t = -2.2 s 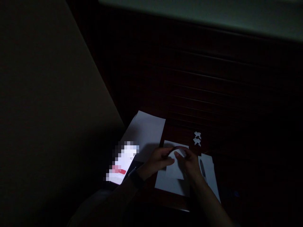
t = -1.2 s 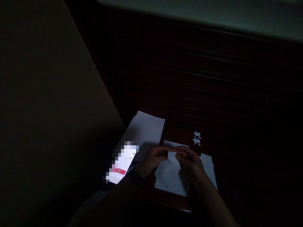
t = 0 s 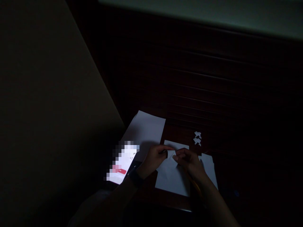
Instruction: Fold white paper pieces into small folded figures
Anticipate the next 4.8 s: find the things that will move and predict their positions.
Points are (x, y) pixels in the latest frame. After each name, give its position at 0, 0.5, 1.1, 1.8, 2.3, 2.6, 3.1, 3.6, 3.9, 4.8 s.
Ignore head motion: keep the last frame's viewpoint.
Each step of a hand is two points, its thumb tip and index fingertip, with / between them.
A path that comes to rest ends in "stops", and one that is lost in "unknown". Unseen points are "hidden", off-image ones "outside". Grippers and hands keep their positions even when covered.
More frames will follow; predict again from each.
partly folded white paper: (169, 164) (169, 165) (171, 162) (172, 161) (171, 162) (171, 163) (170, 167) (167, 174) (167, 175) (169, 162)
left hand: (167, 154)/(175, 149) (172, 153)/(175, 147) (172, 152)/(175, 146) (172, 154)/(177, 148) (174, 155)/(174, 150) (175, 156)/(173, 152) (173, 152)/(174, 153) (176, 159)/(175, 160) (177, 163)/(176, 164) (171, 152)/(173, 153)
right hand: (176, 157)/(177, 155) (179, 155)/(180, 153) (181, 153)/(177, 152) (178, 156)/(180, 153) (175, 157)/(179, 152) (178, 154)/(178, 152) (179, 156)/(177, 151) (179, 163)/(179, 160) (179, 167)/(179, 163) (175, 159)/(177, 157)

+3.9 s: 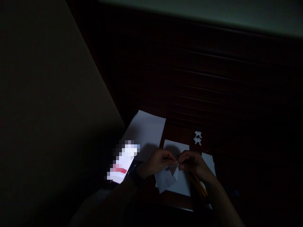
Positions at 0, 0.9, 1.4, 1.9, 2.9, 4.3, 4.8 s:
partly folded white paper: (167, 175) (170, 161) (171, 161) (171, 163) (171, 163) (169, 162) (168, 162)
left hand: (177, 163)/(177, 163) (172, 152)/(174, 152) (175, 156)/(175, 154) (178, 163)/(178, 149) (176, 158)/(178, 147) (176, 158)/(177, 156) (176, 158)/(176, 158)
right hand: (179, 166)/(180, 162) (176, 158)/(177, 156) (177, 157)/(178, 158) (179, 153)/(179, 154) (178, 154)/(178, 151) (176, 159)/(174, 160) (175, 160)/(173, 161)

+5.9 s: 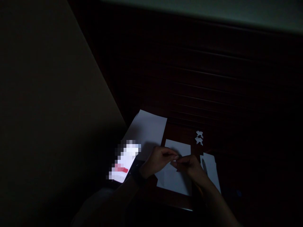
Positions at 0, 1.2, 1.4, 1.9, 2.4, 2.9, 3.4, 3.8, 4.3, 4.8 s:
left hand: (178, 157)/(179, 156) (177, 157)/(176, 152) (176, 157)/(176, 151) (179, 164)/(181, 152) (178, 160)/(181, 154) (176, 156)/(176, 160) (176, 158)/(176, 159) (178, 159)/(176, 161) (180, 160)/(176, 163) (181, 165)/(178, 167)
right hand: (174, 163)/(175, 170) (179, 156)/(181, 164) (180, 157)/(181, 163) (180, 156)/(181, 159) (180, 157)/(181, 161) (179, 158)/(181, 163) (179, 157)/(181, 161) (179, 158)/(177, 158) (179, 157)/(178, 160) (179, 160)/(179, 164)

